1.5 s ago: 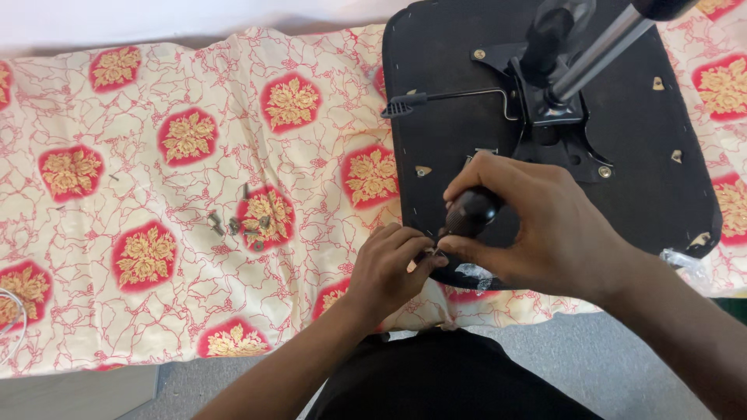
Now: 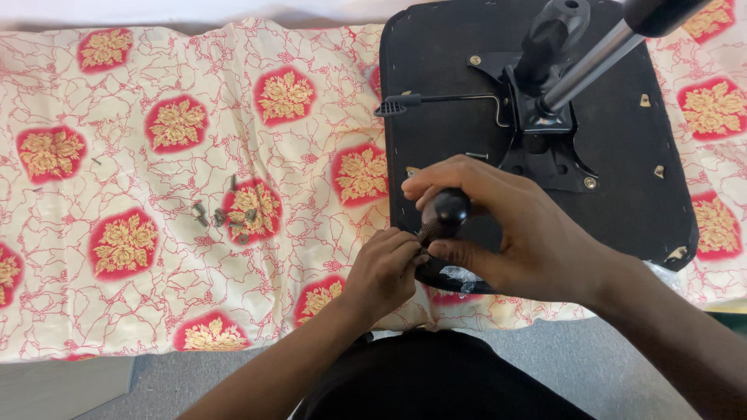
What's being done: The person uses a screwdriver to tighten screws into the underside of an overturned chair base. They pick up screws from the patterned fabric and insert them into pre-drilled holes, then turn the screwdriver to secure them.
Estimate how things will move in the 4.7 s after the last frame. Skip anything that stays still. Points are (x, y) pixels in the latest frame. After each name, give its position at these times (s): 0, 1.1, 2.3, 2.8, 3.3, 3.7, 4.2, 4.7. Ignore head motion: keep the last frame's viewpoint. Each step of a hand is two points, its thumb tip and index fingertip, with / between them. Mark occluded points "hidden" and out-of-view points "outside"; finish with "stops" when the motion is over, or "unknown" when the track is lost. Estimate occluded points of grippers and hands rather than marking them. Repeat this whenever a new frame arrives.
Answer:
black-handled screwdriver: (445, 216) (422, 221) (453, 215) (438, 211) (445, 208) (440, 209) (430, 213) (449, 205)
right hand: (430, 260)/(412, 190) (421, 257)/(406, 171) (410, 239)/(438, 194) (416, 250)/(413, 191) (414, 254)/(420, 174) (419, 242)/(423, 185) (422, 248)/(400, 191) (409, 245)/(437, 194)

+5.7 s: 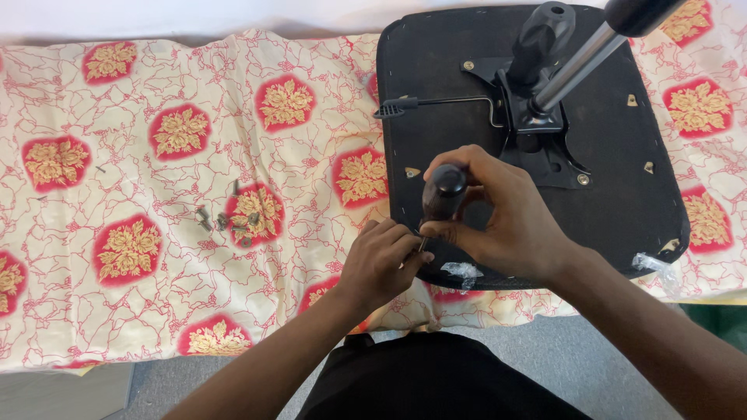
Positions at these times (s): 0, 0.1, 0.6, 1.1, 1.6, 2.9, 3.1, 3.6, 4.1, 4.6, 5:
black-handled screwdriver: (442, 197) (444, 200) (449, 197) (459, 198) (448, 196) (439, 199) (444, 202) (443, 199) (457, 197) (455, 194) (465, 196)
right hand: (425, 235)/(431, 180) (420, 240)/(433, 188) (432, 232)/(420, 180) (420, 233)/(434, 185) (425, 231)/(438, 176) (419, 233)/(428, 180) (416, 233)/(439, 177) (426, 230)/(413, 166) (414, 212)/(448, 174) (438, 210)/(448, 168) (427, 210)/(442, 176)

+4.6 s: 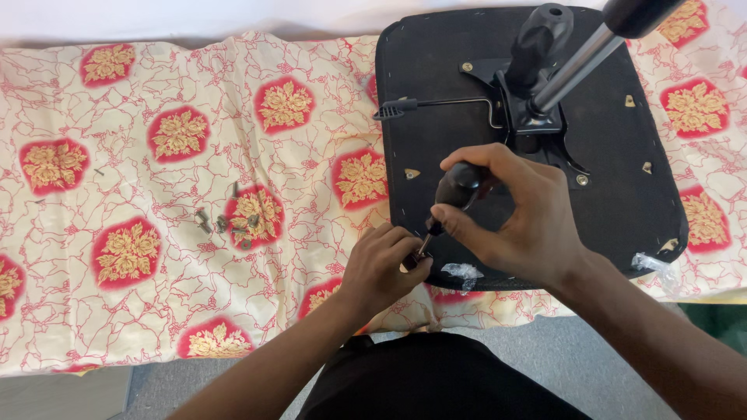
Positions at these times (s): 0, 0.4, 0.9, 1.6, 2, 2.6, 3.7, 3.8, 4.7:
black-handled screwdriver: (454, 194) (464, 196) (450, 195) (445, 198) (447, 199) (440, 202) (449, 197) (444, 196) (455, 207)
left hand: (427, 263)/(419, 252) (426, 260)/(420, 255) (434, 265)/(425, 249) (428, 266)/(424, 251) (431, 262)/(423, 254) (415, 252)/(423, 250) (432, 251)/(432, 247) (429, 251)/(429, 241) (422, 253)/(428, 244)
right hand: (438, 210)/(448, 169) (427, 210)/(442, 176) (425, 226)/(434, 178) (427, 233)/(426, 185) (425, 235)/(424, 187) (432, 234)/(414, 180) (412, 221)/(426, 163) (416, 226)/(420, 164) (422, 241)/(433, 183)

